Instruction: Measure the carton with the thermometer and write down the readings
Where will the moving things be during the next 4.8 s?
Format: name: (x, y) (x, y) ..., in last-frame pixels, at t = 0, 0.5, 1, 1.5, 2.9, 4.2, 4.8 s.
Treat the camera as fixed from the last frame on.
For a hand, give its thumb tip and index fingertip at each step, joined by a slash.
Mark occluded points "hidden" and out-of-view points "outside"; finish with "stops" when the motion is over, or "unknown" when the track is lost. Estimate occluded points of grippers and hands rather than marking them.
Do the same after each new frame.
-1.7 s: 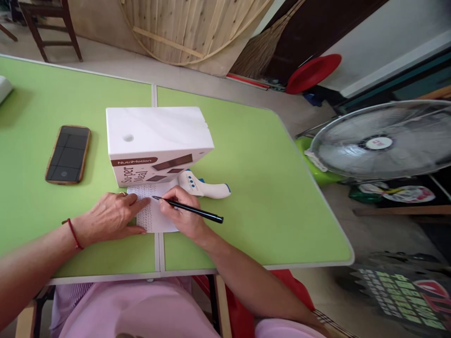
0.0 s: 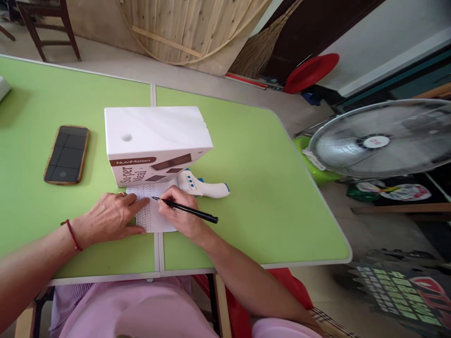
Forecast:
black pen: (185, 208) (187, 207) (186, 209) (189, 206) (188, 206) (166, 216) (172, 210)
left hand: (140, 228)/(145, 202) (139, 227)/(145, 201) (140, 228)/(145, 201) (140, 228)/(145, 201) (140, 227)/(144, 202) (128, 178)/(108, 148) (132, 179)/(108, 146)
right hand: (160, 201)/(164, 206) (160, 199)/(165, 204) (162, 201)/(166, 205) (163, 199)/(167, 203) (161, 199)/(166, 203) (176, 203)/(164, 197) (167, 209)/(166, 202)

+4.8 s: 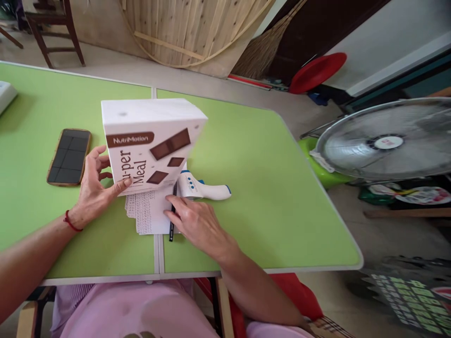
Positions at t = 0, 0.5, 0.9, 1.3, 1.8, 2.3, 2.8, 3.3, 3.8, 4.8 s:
white NutriMotion Super Meal carton: (149, 146) (145, 152) (152, 156) stops
white and blue infrared thermometer: (203, 190) (198, 188) (203, 181) (190, 223) (166, 214) (164, 216) (165, 215) (165, 215) (166, 215) (202, 192)
left hand: (133, 180)/(109, 149) (125, 178)/(115, 157) (135, 186)/(121, 157) (139, 191)/(122, 157) (140, 193)/(125, 158) (139, 193)/(124, 157) (140, 193)/(125, 156) (140, 192)/(126, 158) stops
right hand: (168, 210)/(167, 203) (207, 195)/(195, 181) (206, 191)/(204, 178) (174, 246)/(173, 222) (156, 233)/(162, 222) (154, 233)/(157, 223) (155, 233)/(159, 224) (155, 232)/(158, 225) (157, 232)/(159, 228) (212, 201)/(200, 188)

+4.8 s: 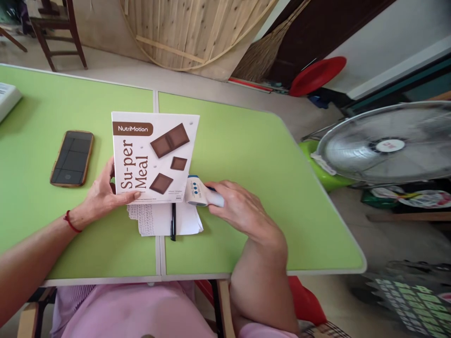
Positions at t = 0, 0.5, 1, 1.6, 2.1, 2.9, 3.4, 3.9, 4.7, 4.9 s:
white NutriMotion Super Meal carton: (153, 157) (148, 145) stops
black pen: (173, 218) (173, 218) (173, 210) (168, 221) (213, 222) (190, 211) stops
left hand: (143, 193)/(130, 161) (137, 186)/(120, 151) (128, 184)/(108, 152) (147, 228)/(151, 217) stops
right hand: (213, 203)/(201, 190) (212, 207)/(197, 194) (182, 202)/(172, 200) (178, 207)/(170, 215) (190, 215)/(183, 213) (161, 202)/(164, 204) stops

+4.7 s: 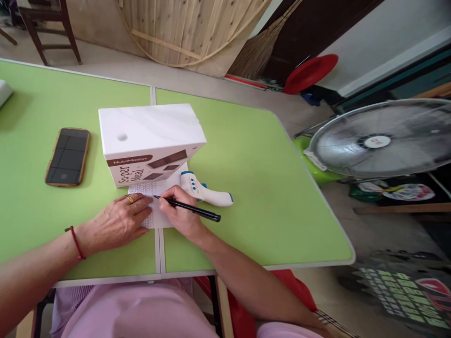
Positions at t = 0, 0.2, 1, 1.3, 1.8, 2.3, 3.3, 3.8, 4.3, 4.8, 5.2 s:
black pen: (187, 207) (189, 207) (188, 207) (191, 206) (190, 206) (192, 207) (189, 206) (198, 213) (179, 187) (174, 191) (174, 191)
left hand: (146, 224)/(148, 215) (146, 224)/(147, 215) (146, 225)/(147, 215) (146, 224)/(147, 216) (146, 224)/(147, 216) (146, 224)/(147, 216) (146, 225)/(148, 215) (146, 225)/(148, 215) (151, 227)/(149, 216) (145, 194)/(138, 169) (131, 179)/(113, 152)
right hand: (161, 199)/(163, 201) (161, 199)/(163, 201) (162, 199)/(164, 200) (164, 198)/(166, 200) (164, 198)/(166, 199) (165, 198)/(167, 201) (163, 198)/(165, 199) (183, 190)/(173, 188) (177, 188)/(180, 162) (204, 187)/(193, 169) (209, 201)/(195, 186)

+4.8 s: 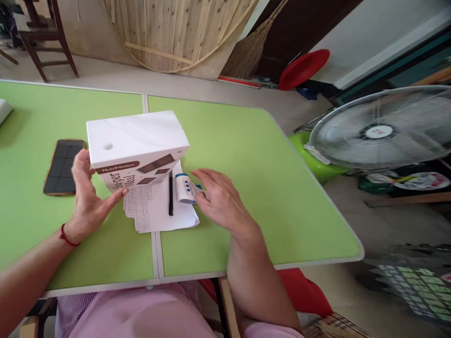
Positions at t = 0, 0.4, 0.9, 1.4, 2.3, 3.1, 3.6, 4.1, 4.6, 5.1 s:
white NutriMotion Super Meal carton: (137, 150) (137, 154) (142, 162) (144, 162) (141, 162) (142, 163) (141, 162) (141, 161) (127, 151) (141, 151)
black pen: (171, 193) (171, 193) (171, 193) hidden hidden hidden hidden hidden (157, 194) (165, 204)
white and blue infrared thermometer: (192, 191) (194, 192) (209, 171) (164, 247) (162, 218) (162, 217) (221, 170) (197, 196) (200, 197) (200, 197)
left hand: (140, 200)/(133, 175) (125, 185)/(108, 160) (129, 190)/(126, 179) (127, 190)/(128, 182) (132, 194)/(128, 182) (130, 193)/(129, 182) (131, 193)/(129, 181) (131, 194)/(128, 179) (125, 185)/(114, 168) (125, 183)/(118, 166)
right hand: (200, 189)/(188, 172) (207, 203)/(192, 189) (201, 189)/(206, 180) (155, 269)/(155, 243) (155, 233)/(158, 230) (152, 235)/(155, 231) (208, 191)/(216, 173) (202, 206)/(194, 193) (173, 193)/(161, 183) (173, 199)/(159, 202)

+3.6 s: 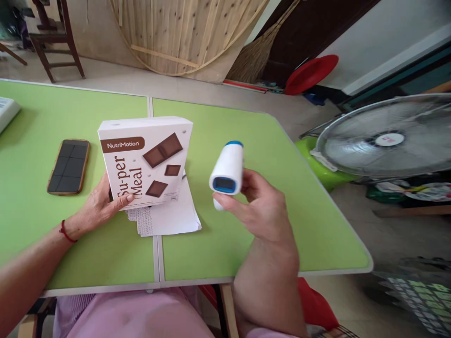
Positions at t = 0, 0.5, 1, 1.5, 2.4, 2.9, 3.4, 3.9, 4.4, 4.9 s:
white NutriMotion Super Meal carton: (145, 163) (145, 163) (132, 152) (145, 153) stops
black pen: hidden hidden (160, 196) (167, 207) (194, 211) (187, 214) stops
white and blue infrared thermometer: (227, 174) (200, 199) (205, 201) stops
left hand: (134, 194)/(133, 182) (134, 195)/(132, 180) (129, 186)/(118, 169) (129, 184)/(122, 167) (145, 223)/(147, 206) stops
right hand: (213, 194)/(221, 177) (205, 210)/(198, 196) (176, 195)/(165, 185) (176, 201)/(162, 204) (187, 212)/(175, 205) (161, 207)/(158, 204) (158, 208)/(160, 209) stops

